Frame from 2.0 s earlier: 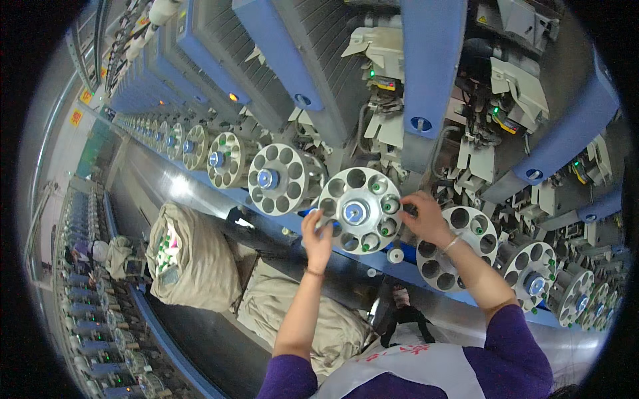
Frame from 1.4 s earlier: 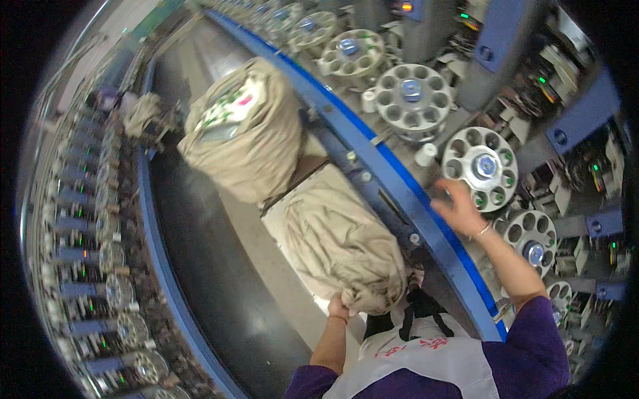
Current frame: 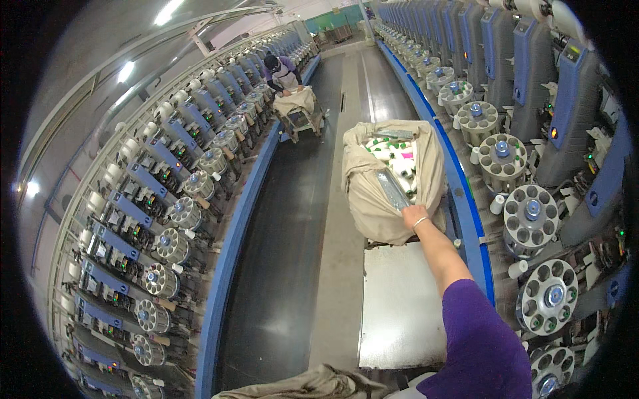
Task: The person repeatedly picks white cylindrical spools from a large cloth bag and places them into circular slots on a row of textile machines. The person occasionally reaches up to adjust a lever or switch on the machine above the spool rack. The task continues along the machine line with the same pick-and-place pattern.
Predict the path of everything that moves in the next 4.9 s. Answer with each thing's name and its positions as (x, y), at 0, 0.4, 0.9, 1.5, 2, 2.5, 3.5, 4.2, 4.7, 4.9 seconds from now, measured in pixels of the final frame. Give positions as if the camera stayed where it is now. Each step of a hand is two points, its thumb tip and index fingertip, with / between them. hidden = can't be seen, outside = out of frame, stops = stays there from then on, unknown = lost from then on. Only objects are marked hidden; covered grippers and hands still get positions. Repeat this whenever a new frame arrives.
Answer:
empty beige cloth sack: (315, 385) (289, 369) (289, 200) (419, 186) stops
beige cloth bag full of spools: (393, 180) (406, 236) (400, 313) (414, 304) (403, 309) (408, 305) (412, 301) stops
bunch of white green-tipped spools: hidden hidden hidden (375, 331) (375, 331) (375, 331) (379, 332) (369, 370) outside outside
pair of white green-tipped spools: hidden hidden hidden (417, 328) (442, 332) (446, 335) (443, 331) hidden hidden hidden
left hand: outside/(222, 395) (242, 353)/(245, 351) (261, 166)/(274, 162) (386, 227)/(379, 216) (340, 345)/(336, 351) (376, 373)/(390, 364) (375, 307)/(378, 302) (338, 329)/(350, 317) (330, 364)/(344, 355) (336, 356)/(342, 350)
right hand: (406, 216)/(406, 216) (441, 312)/(441, 308) (442, 392)/(447, 385) (423, 350)/(430, 316) (436, 347)/(431, 323) (453, 338)/(430, 329) (440, 343)/(426, 325) (435, 366)/(419, 349) (402, 382)/(395, 387) (413, 389)/(419, 395)

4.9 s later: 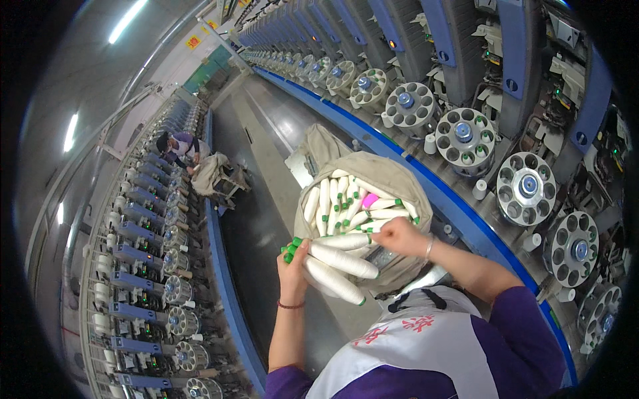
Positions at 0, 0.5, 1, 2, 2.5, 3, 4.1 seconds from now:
bunch of white green-tipped spools: (334, 263) (414, 187) (476, 149) (469, 170) (544, 180) (495, 171) (499, 176)
left hand: (302, 243)/(308, 242) (368, 175)/(375, 174) (424, 140)/(433, 141) (439, 144)/(449, 149) (546, 192)/(544, 183) (471, 136)/(476, 145) (482, 137)/(492, 142)
right hand: (376, 236)/(393, 244) (490, 172)/(486, 178) (489, 181)/(488, 168) (512, 206)/(511, 214) (563, 201)/(559, 204) (553, 222)/(550, 223) (512, 220)/(506, 234)

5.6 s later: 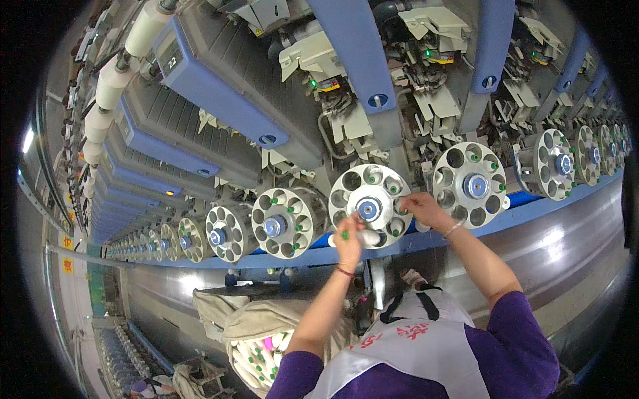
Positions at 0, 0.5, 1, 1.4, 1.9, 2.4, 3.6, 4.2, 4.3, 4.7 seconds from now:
beige cloth bag full of spools: (280, 347) (280, 347) (280, 347) (280, 347) (280, 347) (286, 358) (293, 361) stops
pair of white green-tipped spools: hidden hidden hidden hidden (261, 349) (271, 352) (313, 325) (359, 297) (372, 292) (391, 280)
left hand: (351, 216)/(358, 217) (378, 176)/(400, 179) (359, 220)/(357, 207) (340, 289)/(335, 285) (265, 346)/(263, 351) (285, 353)/(279, 350) (274, 311)/(279, 302) (316, 275)/(336, 274) (341, 269)/(358, 263) (426, 254)/(420, 260)
right hand: (401, 202)/(403, 209) (400, 224)/(402, 229) (394, 200)/(395, 194) (370, 195)/(371, 194) (327, 284)/(319, 274) (312, 351)/(307, 341) (356, 332)/(360, 331) (394, 271)/(391, 271) (390, 277)/(381, 271) (445, 250)/(447, 234)

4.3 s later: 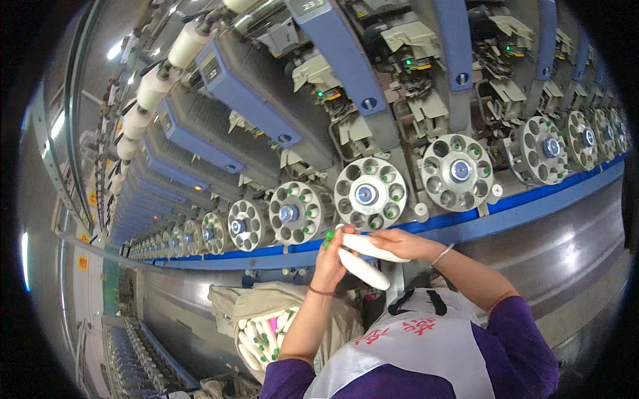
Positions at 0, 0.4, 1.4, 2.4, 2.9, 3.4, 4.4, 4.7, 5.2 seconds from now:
beige cloth bag full of spools: (295, 334) (295, 334) (295, 334) (295, 334) (295, 334) (284, 351) (288, 346) (291, 343) (293, 342)
flat metal-topped trolley: hidden hidden hidden hidden (396, 302) (357, 375) stops
pair of white green-tipped spools: (364, 259) (381, 249) (402, 198) (472, 196) hidden hidden hidden hidden hidden
white green-tipped spool: hidden (431, 217) (482, 186) (482, 186) hidden hidden hidden hidden hidden
left hand: (335, 231)/(350, 229) (410, 223)/(406, 230) (378, 166)/(381, 166) (477, 160)/(479, 171) (399, 269)/(392, 254) (337, 364)/(318, 355) (323, 387)/(327, 373) (291, 375)/(293, 367) (275, 376)/(280, 358)
right hand: (377, 241)/(372, 241) (432, 225)/(433, 210) (473, 202)/(469, 210) (505, 151)/(502, 149) (432, 218)/(431, 213) (320, 345)/(308, 333) (338, 346)/(332, 333) (333, 349)/(327, 331) (320, 351)/(318, 340)

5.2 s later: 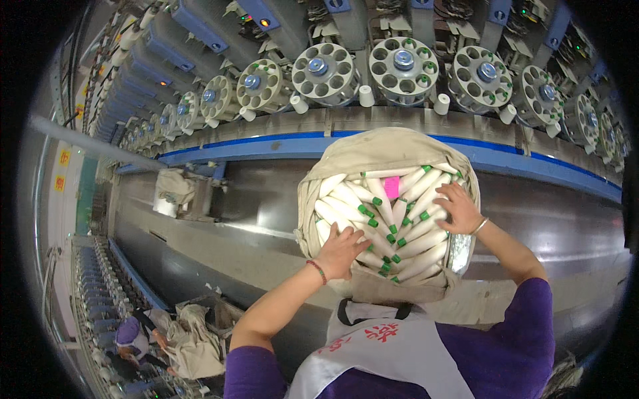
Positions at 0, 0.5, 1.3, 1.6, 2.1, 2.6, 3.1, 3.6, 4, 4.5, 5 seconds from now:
bunch of white green-tipped spools: (339, 231) (329, 242) (390, 221) (460, 211) (467, 136) (416, 143) (343, 151) (322, 131) (318, 60) (292, 81) (324, 66)
white green-tipped spool: (421, 243) (412, 248) (525, 180) (497, 201) hidden hidden hidden hidden hidden hidden hidden
left hand: (349, 274)/(365, 242) (339, 272)/(344, 254) (401, 206)/(396, 191) (472, 188)/(461, 163) (455, 116)/(444, 110) (386, 135)/(382, 132) (305, 160)/(305, 153) (310, 119)/(306, 117) (316, 56)/(313, 57) (268, 64)/(273, 64) (320, 59)/(317, 54)
right hand: (437, 223)/(436, 207) (445, 242)/(448, 246) (505, 172)/(498, 161) (484, 213)/(463, 194) (480, 104)/(449, 108) (432, 99)/(416, 107) (363, 114)/(361, 123) (319, 109)/(318, 112) (319, 36)/(318, 40) (337, 59)/(341, 69) (335, 62)/(337, 65)

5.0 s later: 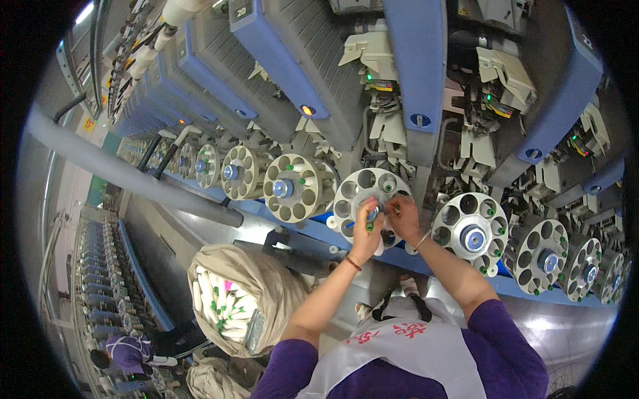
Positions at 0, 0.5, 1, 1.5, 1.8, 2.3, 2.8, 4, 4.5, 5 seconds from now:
beige cloth bag full of spools: (245, 299) (245, 299) (245, 299) (245, 299) (245, 299) (196, 298) (220, 294) (219, 271) stops
bunch of white green-tipped spools: (376, 221) (340, 243) (367, 229) (385, 237) hidden hidden hidden hidden hidden hidden
bunch of white green-tipped spools: hidden hidden hidden hidden hidden (216, 305) (204, 299) (196, 297) (183, 263) (186, 244)
left hand: (374, 213)/(372, 202) (319, 205)/(324, 188) (367, 211)/(372, 200) (362, 192)/(367, 194) (334, 254)/(329, 243) (224, 308)/(219, 307) (211, 293)/(213, 285) (180, 285)/(185, 277) (165, 242)/(173, 241) (165, 237)/(171, 234)
right hand: (391, 202)/(393, 206) (376, 256)/(384, 259) (380, 231)/(382, 231) (394, 170)/(392, 167) (369, 208)/(368, 201) (248, 303)/(244, 298) (267, 311)/(260, 295) (195, 287)/(202, 272) (216, 249)/(221, 252) (207, 234)/(208, 235)

